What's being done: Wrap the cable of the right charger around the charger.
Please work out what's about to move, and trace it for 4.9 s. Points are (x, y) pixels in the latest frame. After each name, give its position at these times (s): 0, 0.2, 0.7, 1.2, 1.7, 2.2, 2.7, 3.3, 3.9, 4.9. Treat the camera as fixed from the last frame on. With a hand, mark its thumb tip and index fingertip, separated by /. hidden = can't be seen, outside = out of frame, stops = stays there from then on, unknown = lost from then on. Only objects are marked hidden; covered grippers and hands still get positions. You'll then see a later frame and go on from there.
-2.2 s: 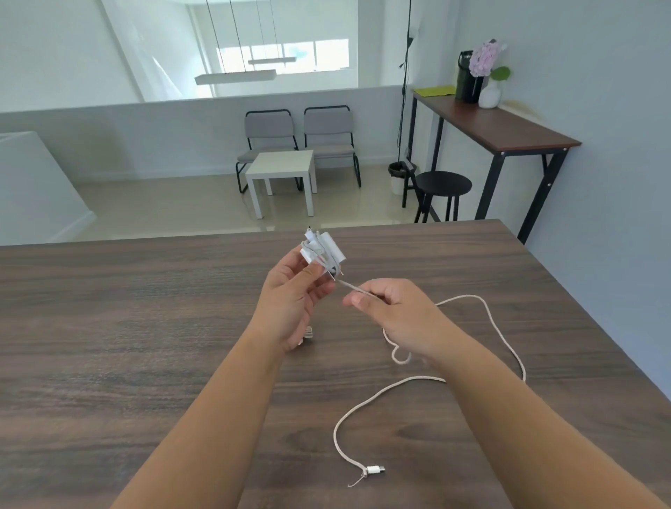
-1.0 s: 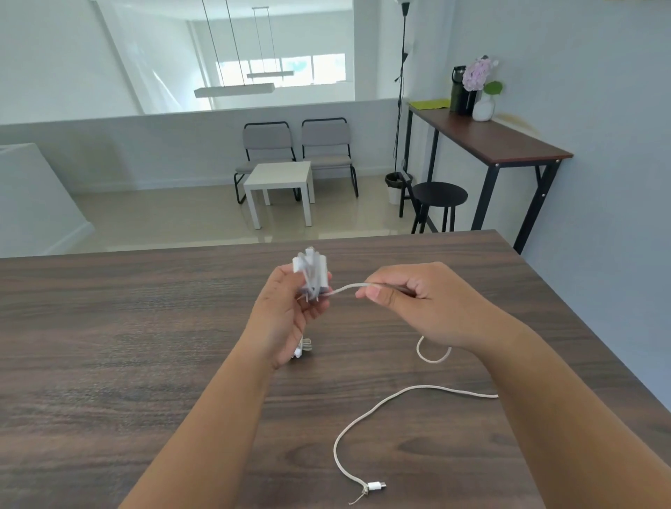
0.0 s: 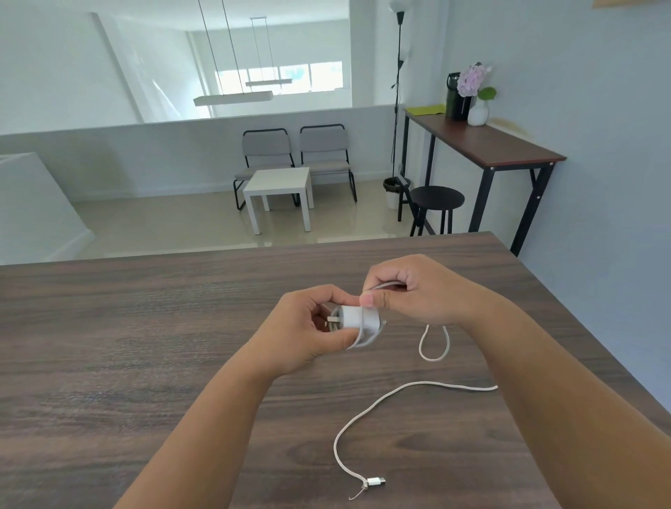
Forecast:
white charger with cable: (359, 322) (361, 319) (345, 278) (355, 294) (367, 293) (354, 288) (348, 304) (363, 308) (346, 286) (353, 289)
left hand: (359, 335)/(363, 311) (359, 336)/(361, 307) (343, 291)/(339, 261) (349, 301)/(353, 270) (364, 301)/(362, 277) (355, 300)/(346, 279) (353, 315)/(359, 283) (357, 321)/(356, 290) (341, 298)/(333, 267) (355, 307)/(350, 264)
right hand: (360, 299)/(368, 307) (362, 286)/(367, 295) (344, 319)/(338, 328) (367, 284)/(372, 293) (372, 282)/(365, 310) (369, 314)/(370, 328) (362, 294)/(367, 317) (353, 277)/(373, 294) (357, 312)/(356, 326) (369, 298)/(373, 316)

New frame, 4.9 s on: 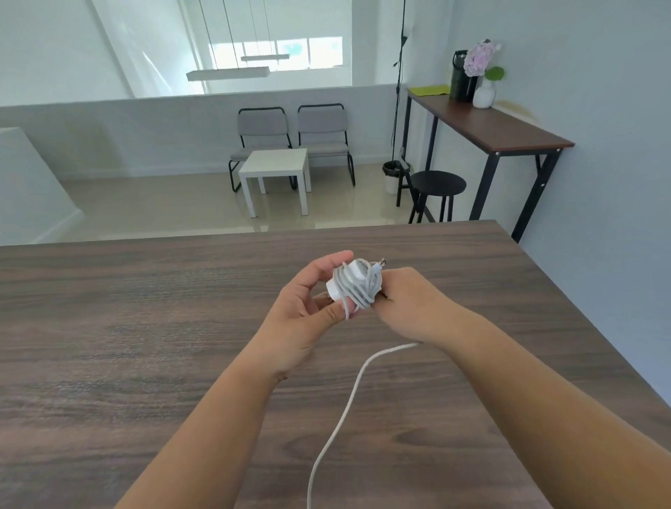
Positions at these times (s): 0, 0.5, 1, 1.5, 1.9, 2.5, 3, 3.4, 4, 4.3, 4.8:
white charger with cable: (355, 282) (345, 273) (340, 267) (350, 267) (344, 275) (385, 314) (372, 288) (356, 291) (383, 319) (371, 300) (346, 286)
left hand: (357, 302)/(353, 256) (346, 288)/(342, 251) (353, 284)/(337, 254) (359, 287)/(341, 253) (350, 290)/(342, 261) (380, 331)/(382, 276) (371, 308)/(371, 271) (353, 302)/(364, 269) (382, 333)/(363, 260) (371, 308)/(367, 274) (341, 295)/(340, 261)
right hand: (372, 291)/(376, 311) (372, 294)/(382, 310) (370, 282)/(360, 264) (368, 286)/(379, 291) (389, 294)/(388, 297) (375, 287)/(388, 291) (386, 276)/(380, 297) (380, 296)/(391, 308) (370, 278)/(379, 308) (374, 273)/(372, 300) (369, 308)/(380, 320)

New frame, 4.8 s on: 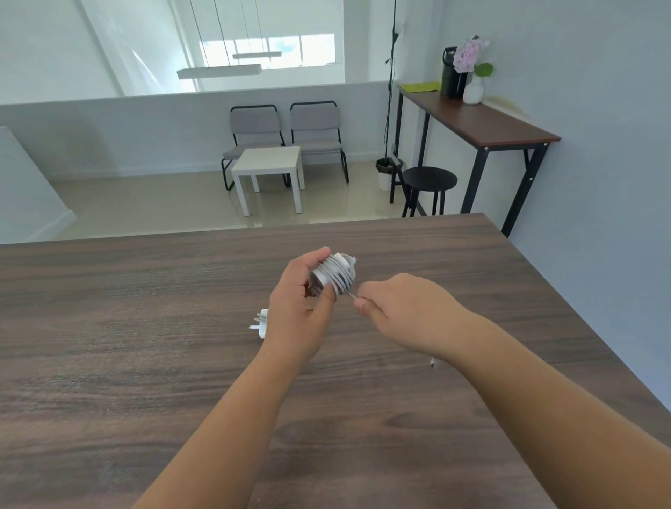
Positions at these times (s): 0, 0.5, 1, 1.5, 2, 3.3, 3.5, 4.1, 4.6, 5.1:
white charger with cable: (333, 274) (368, 317) (371, 283) (378, 278) (360, 275) (358, 284) (359, 290) (360, 285) (355, 278) (359, 287)
left hand: (329, 284)/(328, 250) (358, 326)/(358, 283) (370, 295)/(356, 274) (366, 287)/(358, 275) (377, 286)/(350, 254) (344, 270)/(365, 266) (342, 274)/(361, 268) (344, 267)/(366, 265) (336, 258)/(360, 262) (343, 265)/(366, 266)
right hand: (356, 294)/(367, 307) (366, 287)/(386, 296) (375, 253)/(365, 270) (390, 249)/(395, 265) (378, 259)/(378, 255) (387, 269)/(375, 264) (383, 274)/(374, 275) (373, 272)/(369, 269) (379, 277)/(367, 266) (386, 277)/(384, 261)

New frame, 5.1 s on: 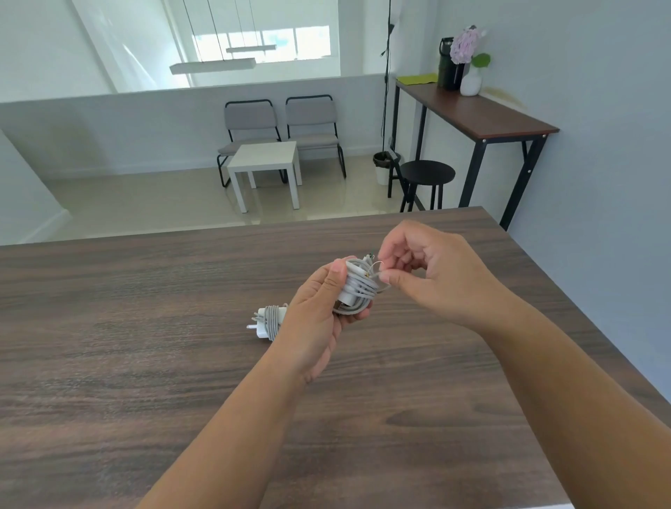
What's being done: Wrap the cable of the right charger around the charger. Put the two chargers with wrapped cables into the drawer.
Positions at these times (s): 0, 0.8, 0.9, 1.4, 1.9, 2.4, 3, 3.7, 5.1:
white charger with cable: (356, 285) (347, 286) (348, 286) (356, 290) (364, 276) (365, 270) (349, 276) (338, 323) (249, 380)
white charger with cable: (270, 322) (270, 322) (270, 322) (270, 322) (270, 322) (270, 322) (270, 322) (270, 322) (190, 392)
left hand: (339, 264)/(363, 264) (325, 264)/(355, 269) (327, 265)/(356, 268) (339, 269)/(362, 267) (345, 253)/(370, 254) (346, 247)/(373, 250) (334, 254)/(346, 247) (305, 303)/(299, 279) (189, 369)/(190, 363)
right hand: (384, 275)/(381, 259) (372, 289)/(373, 276) (376, 281)/(370, 271) (379, 281)/(369, 277) (386, 270)/(383, 262) (392, 263)/(381, 253) (363, 280)/(364, 250) (336, 298)/(329, 305) (225, 362)/(241, 368)

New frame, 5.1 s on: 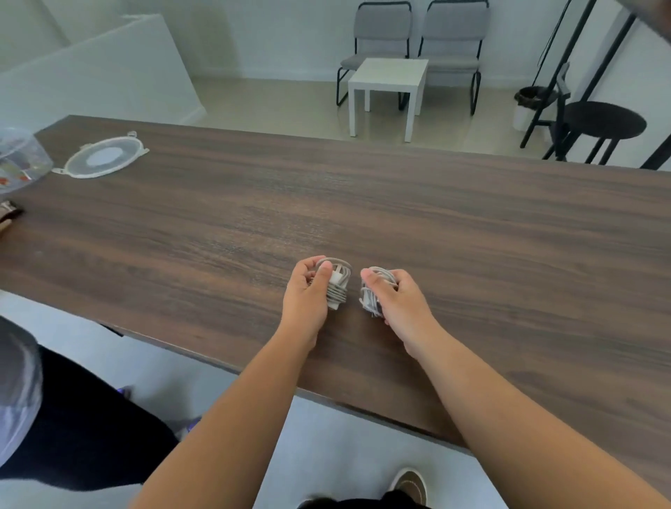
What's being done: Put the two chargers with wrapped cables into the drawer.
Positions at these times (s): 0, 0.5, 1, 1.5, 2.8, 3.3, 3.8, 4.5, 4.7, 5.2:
white charger with cable: (377, 291) (273, 283) (265, 282) (266, 279) (251, 302) (251, 302) (251, 302) (256, 290) (256, 289) (196, 325)
white charger with cable: (334, 283) (233, 277) (229, 280) (239, 286) (239, 286) (239, 286) (239, 286) (236, 283) (241, 278) (181, 316)
dark drawer with white interior: hidden (241, 374) (241, 374) (241, 374) hidden hidden hidden (153, 405) stops
left hand: (327, 264)/(327, 260) (230, 258)/(234, 263) (221, 258)/(227, 266) (186, 276)/(198, 266) unknown
right hand: (365, 268)/(372, 278) (252, 269)/(279, 274) (246, 269)/(272, 271) (248, 269)/(273, 252) unknown

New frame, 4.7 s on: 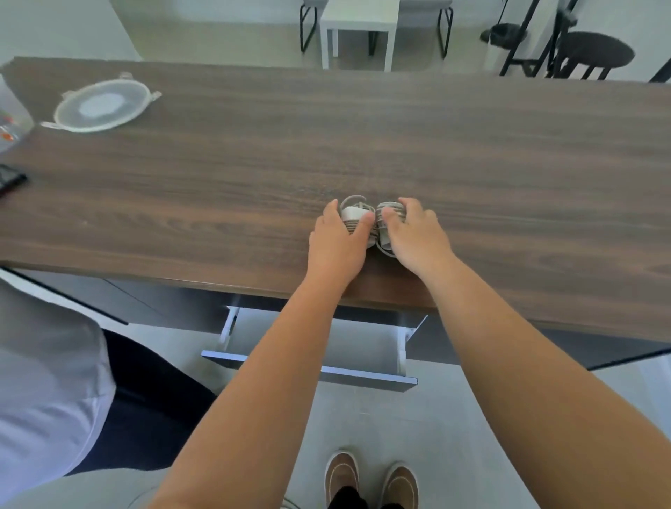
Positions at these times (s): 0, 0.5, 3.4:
white charger with cable: (390, 226) (391, 258) (371, 356)
white charger with cable: (358, 219) (346, 258) (350, 353)
left hand: (370, 211)/(337, 201) (351, 249)/(345, 242) (320, 371)/(322, 369)
right hand: (388, 206)/(399, 199) (391, 246)/(389, 229) (387, 379)/(386, 372)

